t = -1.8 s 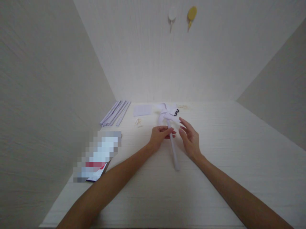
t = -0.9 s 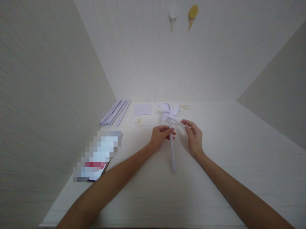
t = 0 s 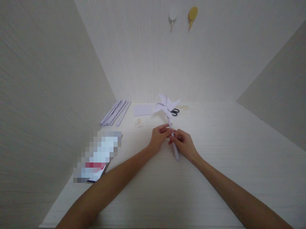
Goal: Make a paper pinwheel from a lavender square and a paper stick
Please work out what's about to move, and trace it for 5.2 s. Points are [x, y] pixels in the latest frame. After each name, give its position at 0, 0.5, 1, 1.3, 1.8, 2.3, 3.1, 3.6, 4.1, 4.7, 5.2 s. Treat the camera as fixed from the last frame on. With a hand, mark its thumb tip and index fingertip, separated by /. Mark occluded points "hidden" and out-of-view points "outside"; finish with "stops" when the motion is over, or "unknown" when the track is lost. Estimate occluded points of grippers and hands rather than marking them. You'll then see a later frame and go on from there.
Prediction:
lavender paper pinwheel on a stick: [170, 122] [168, 116] [227, 95] [244, 106] [245, 110] stops
left hand: [174, 129]/[172, 125] [173, 127]/[169, 121] [172, 129]/[169, 123] [173, 130]/[170, 124] [174, 130]/[170, 125] [175, 131]/[172, 126] [173, 129]/[172, 135] [174, 124]/[174, 134] [151, 108]/[149, 108] stops
right hand: [170, 137]/[177, 140] [174, 131]/[176, 131] [232, 109]/[234, 109] [249, 117]/[252, 116] [249, 119]/[253, 119] [249, 118]/[256, 116] [169, 123]/[174, 131] [171, 123]/[174, 131] [170, 123]/[172, 131] stops

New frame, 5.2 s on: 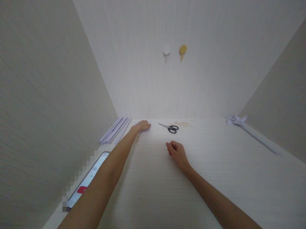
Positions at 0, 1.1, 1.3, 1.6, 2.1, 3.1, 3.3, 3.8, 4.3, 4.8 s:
lavender paper square: [144, 127] [144, 127] [144, 127] [144, 127] [144, 127] [145, 127] [145, 127] [146, 126] [144, 125] [160, 131]
right hand: [167, 143]/[169, 151] [167, 143]/[170, 151] [167, 143]/[170, 151] [167, 143]/[170, 151] [166, 143]/[169, 151] [166, 143]/[169, 151] [166, 143]/[169, 151] [166, 143]/[169, 151] [166, 144]/[169, 152] [173, 141]/[170, 148]

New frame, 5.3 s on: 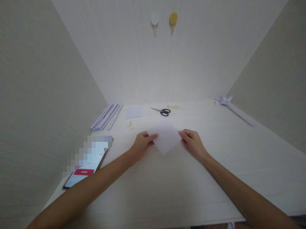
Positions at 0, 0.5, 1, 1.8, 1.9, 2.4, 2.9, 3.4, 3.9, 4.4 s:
lavender paper square: [164, 137] [166, 140] [164, 137] [167, 137] [167, 134] [167, 131] stops
left hand: [159, 134]/[157, 134] [153, 133]/[159, 147] [152, 134]/[154, 136] [154, 139]/[157, 132] [155, 140]/[158, 132] [157, 135]/[157, 138] [155, 133]/[155, 135] [155, 135]/[154, 136] stops
right hand: [179, 131]/[181, 139] [179, 133]/[184, 141] [180, 131]/[181, 138] [178, 141]/[177, 134] [178, 139]/[178, 135] [177, 133]/[179, 136] [180, 131]/[182, 132] [178, 133]/[182, 134] [178, 133]/[182, 135] [178, 133]/[184, 136]

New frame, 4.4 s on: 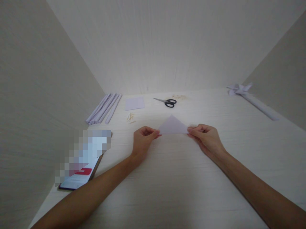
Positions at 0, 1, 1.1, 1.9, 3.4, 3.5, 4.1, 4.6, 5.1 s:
lavender paper square: [173, 127] [176, 147] [175, 147] [175, 147] [172, 148] [170, 153] [177, 192] [185, 158] [187, 154]
left hand: [160, 130]/[155, 132] [163, 132]/[161, 128] [163, 131]/[164, 130] [161, 130]/[163, 130] [161, 128]/[162, 135] [163, 130]/[163, 137] [184, 159]/[181, 166] [181, 151]/[183, 167] [181, 164]/[180, 172]
right hand: [187, 129]/[195, 133] [177, 139]/[181, 146] [178, 138]/[181, 145] [177, 139]/[180, 146] [175, 142]/[179, 148] [174, 148]/[180, 153] [173, 150]/[181, 158] [187, 129]/[190, 137] [188, 127]/[192, 136]

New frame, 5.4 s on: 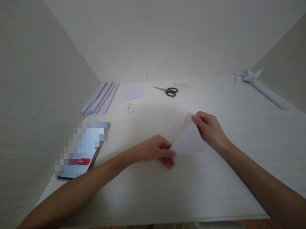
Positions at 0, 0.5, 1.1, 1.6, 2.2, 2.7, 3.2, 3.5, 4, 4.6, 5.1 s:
lavender paper square: [189, 142] [188, 138] [189, 136] [189, 136] [167, 125] [160, 122] [162, 124] [162, 127] [163, 131] [162, 132] [160, 133]
left hand: [182, 155]/[178, 162] [173, 147]/[169, 154] [172, 142]/[166, 154] [173, 144]/[169, 152] [154, 111]/[153, 113] [153, 103]/[155, 102] [155, 107]/[160, 102] [158, 110]/[162, 105] [161, 111]/[164, 110] [160, 112]/[166, 108] [155, 110]/[161, 107]
right hand: [191, 116]/[196, 126] [194, 115]/[198, 124] [196, 113]/[200, 122] [197, 113]/[199, 121] [188, 123]/[190, 124] [181, 135]/[181, 136] [181, 138]/[179, 138] [181, 139]/[179, 140] [180, 141]/[179, 143] stops

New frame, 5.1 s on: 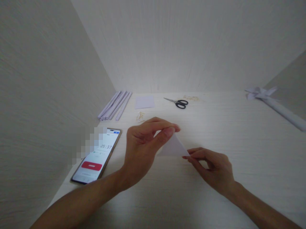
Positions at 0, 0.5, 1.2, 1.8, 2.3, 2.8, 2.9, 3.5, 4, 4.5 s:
lavender paper square: [173, 148] [167, 143] [172, 142] [172, 144] [173, 138] [180, 138] [183, 140] [184, 141] [186, 142] [186, 146]
left hand: [173, 129]/[179, 128] [162, 117]/[163, 121] [167, 116]/[167, 119] [170, 121]/[177, 125] [166, 117]/[175, 119] [165, 119]/[174, 117] [167, 122]/[176, 119] [169, 122]/[181, 125] [169, 123]/[182, 127] [168, 125]/[183, 131]
right hand: [189, 158]/[189, 160] [186, 157]/[190, 161] [191, 151]/[194, 156] [189, 153]/[192, 158] [193, 143]/[193, 145] [200, 137]/[194, 142] [203, 136]/[196, 143] [208, 135]/[199, 132] [212, 133]/[201, 133] [211, 134]/[204, 136]

